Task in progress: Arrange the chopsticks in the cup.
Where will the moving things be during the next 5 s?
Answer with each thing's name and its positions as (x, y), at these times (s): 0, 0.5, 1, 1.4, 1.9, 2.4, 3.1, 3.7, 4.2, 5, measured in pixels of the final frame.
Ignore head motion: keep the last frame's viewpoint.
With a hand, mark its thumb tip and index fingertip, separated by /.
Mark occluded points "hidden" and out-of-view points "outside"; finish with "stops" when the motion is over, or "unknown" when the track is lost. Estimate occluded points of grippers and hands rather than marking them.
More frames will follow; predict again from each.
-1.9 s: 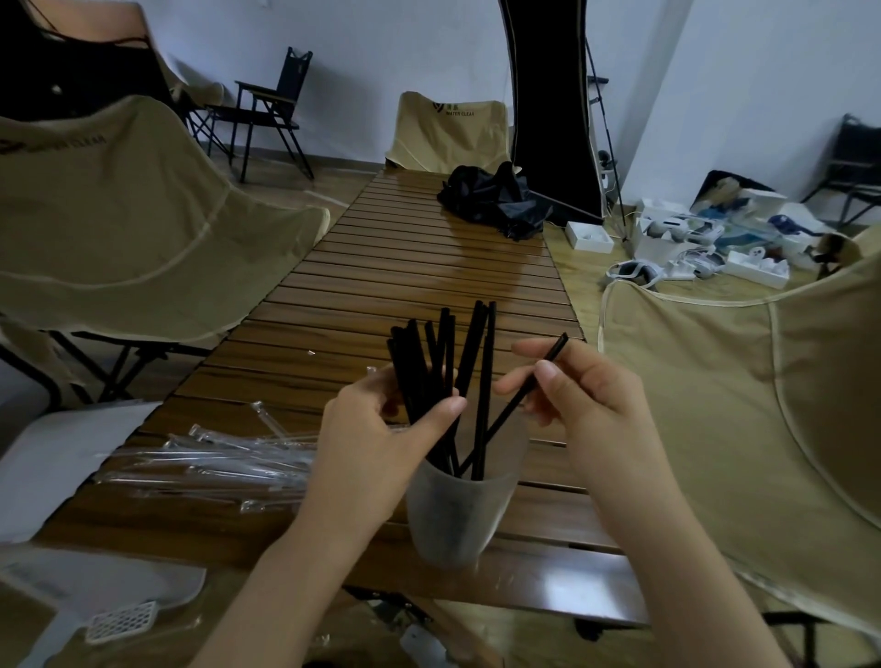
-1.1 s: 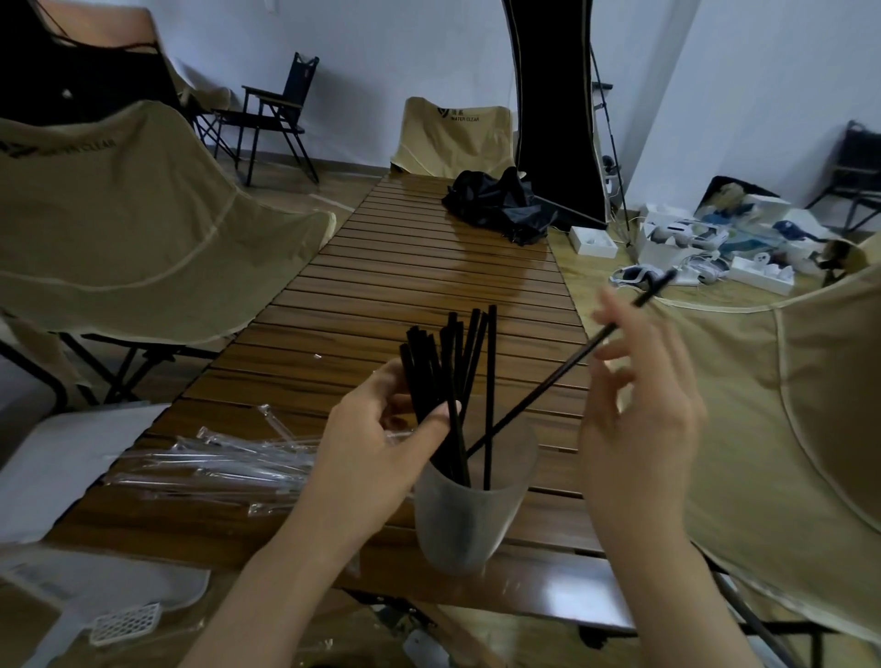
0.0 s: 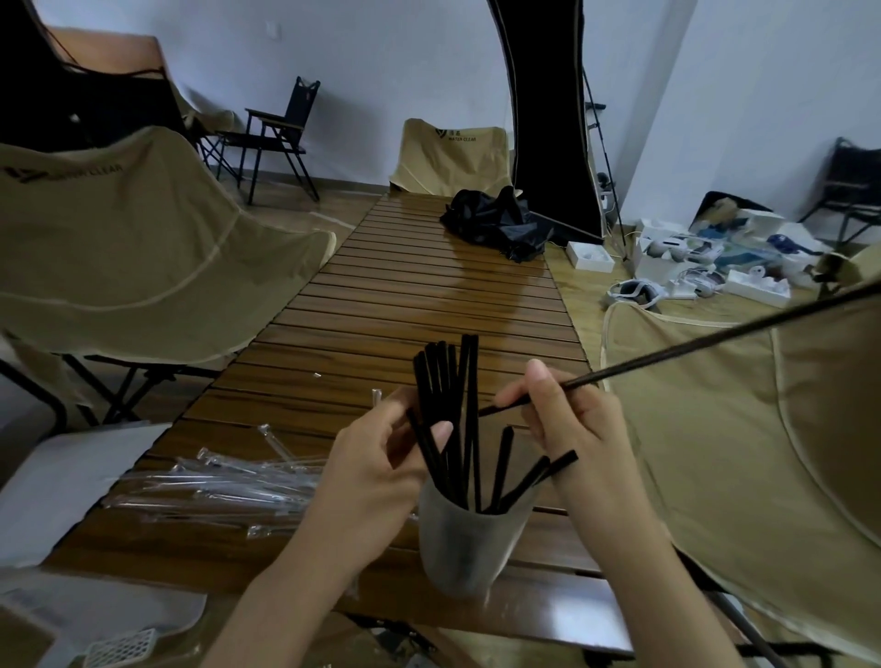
bunch of black chopsticks: (449, 420) (459, 426) (457, 432) (456, 433) (461, 433) (464, 435) (463, 441) (469, 444) (467, 449) (460, 446)
black chopstick: (661, 355) (488, 422) hidden hidden hidden hidden hidden hidden hidden hidden
black chopstick: hidden hidden hidden hidden hidden hidden (463, 434) (466, 439) (512, 393) (612, 241)
left hand: (447, 429)/(457, 412) (455, 435)/(462, 407) (468, 444)/(465, 409) (470, 436)/(460, 400) (469, 435)/(464, 413) (472, 440)/(459, 410) (464, 430)/(455, 404) (467, 430)/(463, 403) (464, 429)/(464, 414) (458, 438)/(464, 409)
right hand: (535, 361)/(500, 403) (481, 404)/(493, 404) (477, 407)/(470, 390) (470, 410)/(474, 398) (477, 402)/(477, 397) (475, 408)/(476, 389) (486, 403)/(481, 396) (462, 436)/(472, 414) (515, 364)/(534, 355) (573, 342)/(640, 257)

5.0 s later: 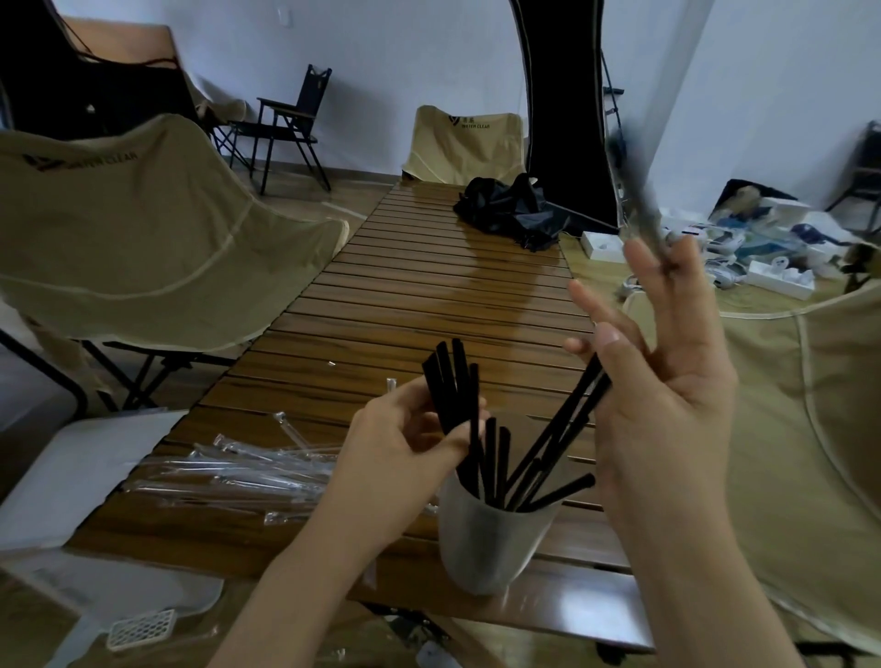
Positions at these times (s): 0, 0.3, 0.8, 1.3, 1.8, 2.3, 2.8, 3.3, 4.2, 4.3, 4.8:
bunch of black chopsticks: (482, 435) (479, 434) (478, 436) (482, 438) (486, 433) (496, 423) (500, 423) (497, 422) stops
black chopstick: (647, 220) (695, 340) hidden hidden hidden hidden hidden hidden hidden hidden hidden
black chopstick: hidden hidden hidden hidden hidden hidden hidden hidden (628, 328) (648, 323) (639, 342)
left hand: (478, 427)/(485, 398) (486, 424)/(484, 402) (481, 429)/(483, 394) (458, 470)/(483, 390) (519, 459)/(498, 407) (493, 419)/(489, 395) (503, 412)/(496, 395) (503, 417)/(490, 391) (486, 425)/(491, 392) (486, 427)/(491, 392) (497, 425)/(497, 389)
right hand: (603, 328)/(677, 238) (597, 310)/(565, 301) (547, 335)/(525, 343) (578, 456)/(516, 336) (539, 421)/(515, 407) (543, 382)/(519, 375) (539, 383)/(517, 354) (536, 390)/(535, 372) (619, 347)/(686, 245) (629, 354)/(729, 245) (627, 361)/(728, 282)

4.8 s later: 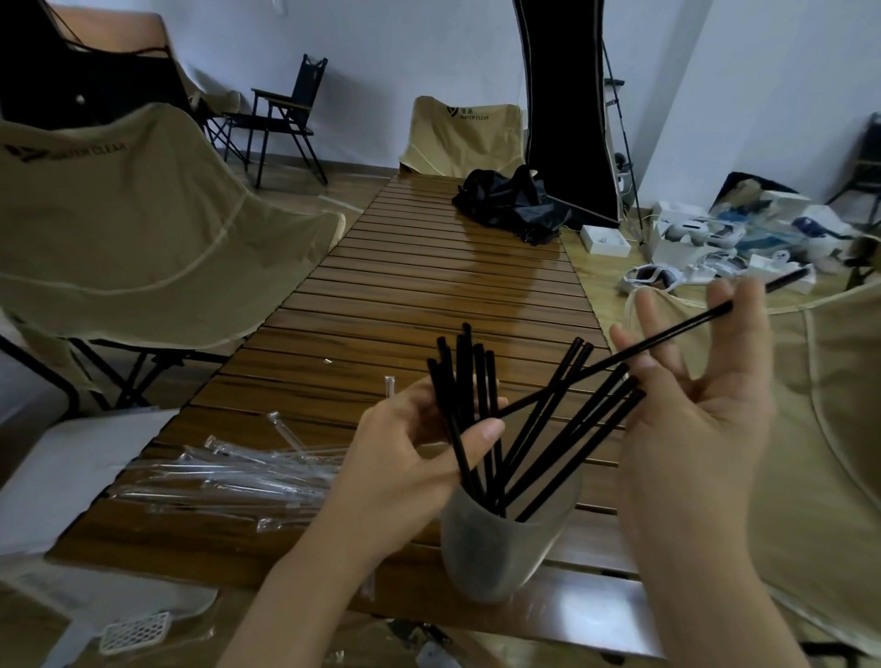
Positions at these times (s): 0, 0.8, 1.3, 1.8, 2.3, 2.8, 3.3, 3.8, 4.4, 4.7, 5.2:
bunch of black chopsticks: (498, 430) (498, 425) (495, 419) (499, 426) (503, 428) (506, 427) (513, 426) (520, 429) (510, 427) stops
black chopstick: (654, 340) (677, 309) hidden hidden hidden hidden hidden hidden hidden hidden hidden
black chopstick: hidden hidden hidden hidden hidden hidden (493, 406) (497, 409) (516, 401) (553, 381) (585, 347)
left hand: (504, 430)/(503, 391) (503, 436)/(498, 372) (485, 441)/(498, 376) (503, 437)/(486, 375) (504, 430)/(493, 387) (520, 426)/(504, 399) (509, 416)/(500, 391) (511, 417)/(504, 393) (520, 432)/(506, 394) (510, 424)/(500, 405) (502, 416)/(503, 404)
right hand: (641, 361)/(752, 276) (595, 328)/(547, 362) (533, 401)/(520, 347) (521, 422)/(516, 371) (507, 406)/(502, 388) (524, 398)/(541, 362) (562, 413)/(533, 402) (556, 379)/(537, 376) (509, 401)/(513, 387) (547, 368)/(571, 369) (611, 355)/(605, 266)

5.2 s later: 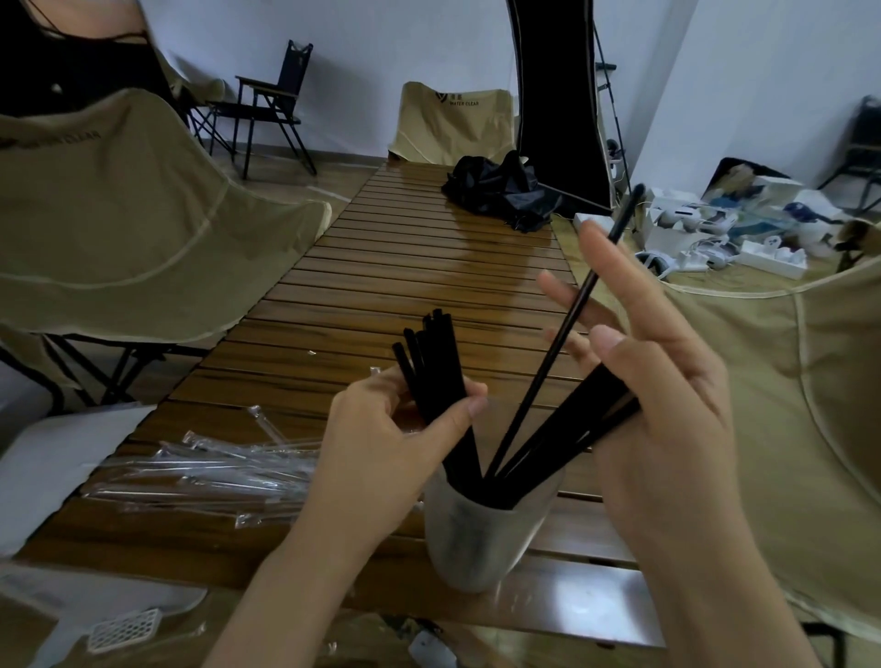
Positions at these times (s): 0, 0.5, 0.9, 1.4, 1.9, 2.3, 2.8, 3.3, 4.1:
black chopstick: (564, 331) (603, 321) (607, 343) (720, 313) (576, 360) hidden hidden hidden hidden
left hand: (481, 405)/(483, 392) (476, 402)/(489, 389) (479, 403)/(492, 391) (476, 404)/(489, 391) (480, 404)/(490, 389) (486, 402)/(495, 385) (498, 409)/(497, 388) (510, 415)/(498, 400) (513, 402)/(498, 392)
right hand: (590, 338)/(584, 244) (593, 339)/(656, 218) (614, 322)/(718, 231) (661, 276)/(595, 279) (582, 307)/(558, 297) (512, 344)/(581, 274) (471, 397)/(484, 383) (470, 385)/(487, 346) (464, 399)/(471, 379)

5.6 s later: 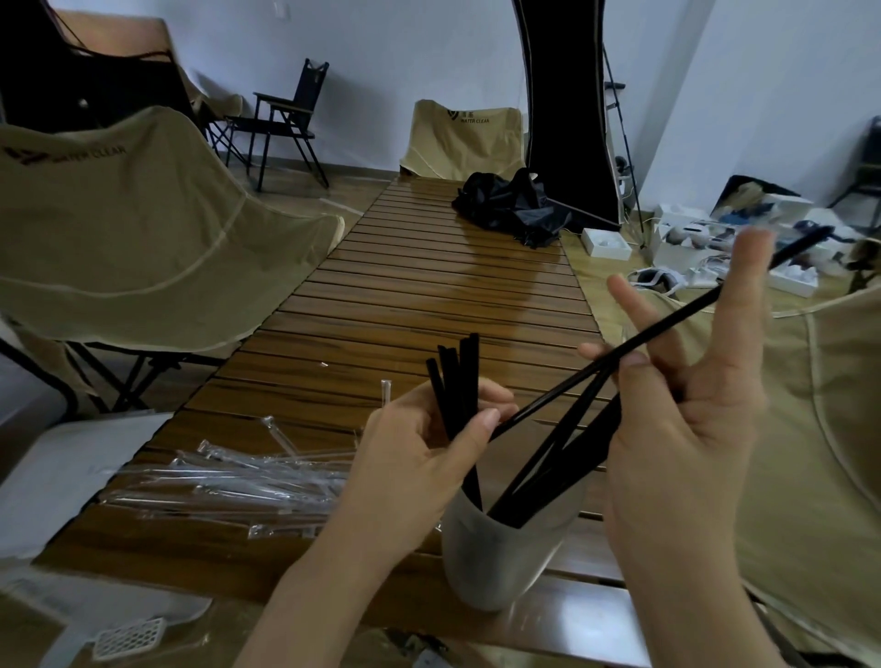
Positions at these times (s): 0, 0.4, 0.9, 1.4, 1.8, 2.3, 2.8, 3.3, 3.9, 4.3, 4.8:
black chopstick: (658, 328) (669, 329) (622, 322) (672, 309) (694, 401) (682, 278) hidden hidden hidden hidden hidden
black chopstick: hidden hidden hidden hidden hidden hidden hidden (494, 408) (487, 409) (489, 406) (531, 381)
left hand: (496, 417)/(509, 402) (514, 431)/(509, 418) (501, 428)/(486, 438) (493, 428)/(482, 440) (494, 430)/(480, 442) (494, 431)/(483, 439) (504, 426)/(517, 420) (506, 423)/(526, 414) (503, 423)/(515, 412) (504, 426)/(517, 439) (498, 417)/(513, 403)
right hand: (636, 351)/(759, 227) (636, 356)/(744, 238) (618, 357)/(592, 282) (625, 342)/(756, 251) (622, 317)/(619, 281) (592, 329)/(557, 345) (536, 339)/(560, 293) (483, 391)/(497, 342) (512, 371)/(518, 360) (478, 402)/(488, 391) (554, 341)/(579, 333)

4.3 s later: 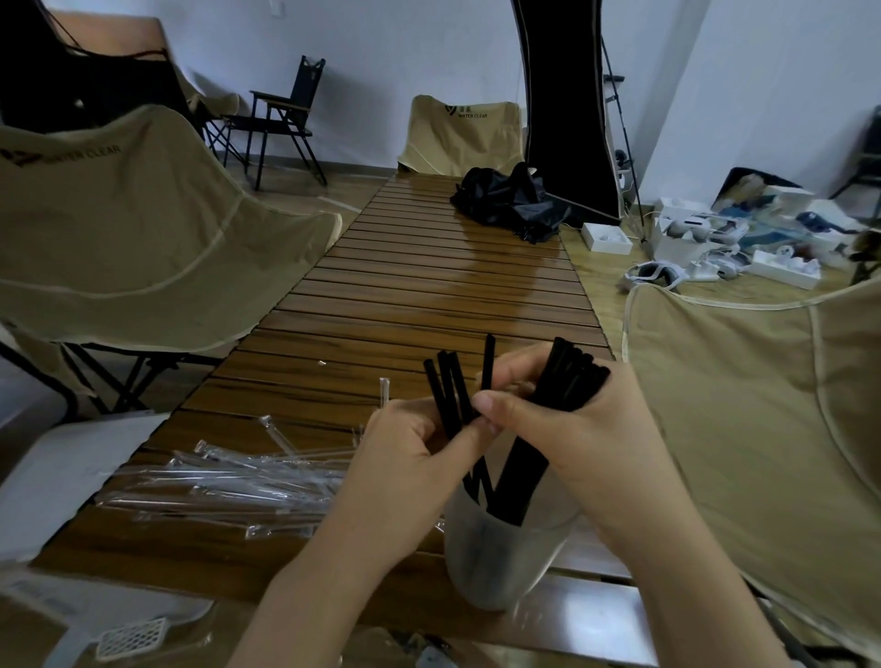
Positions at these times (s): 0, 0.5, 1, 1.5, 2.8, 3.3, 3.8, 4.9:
bunch of black chopsticks: (512, 434) (517, 437) (521, 438) (521, 440) (527, 440) (526, 441) (529, 445) (520, 441)
black chopstick: (486, 402) (527, 376) (576, 346) (625, 314) (595, 345) (550, 346) (678, 357) hidden
left hand: (501, 423)/(515, 435) (495, 414)/(511, 400) (499, 412)/(509, 372) (496, 409)/(482, 421) (481, 435)/(400, 301) (484, 433)/(444, 331) (482, 435)/(476, 376) (503, 418)/(515, 404)
right hand: (474, 399)/(484, 387) (551, 335)/(576, 326) (574, 350)/(625, 247) (582, 337)/(646, 241) (576, 352)/(652, 276) (563, 347)/(598, 296) (665, 304)/(569, 363) (480, 380)/(510, 334)

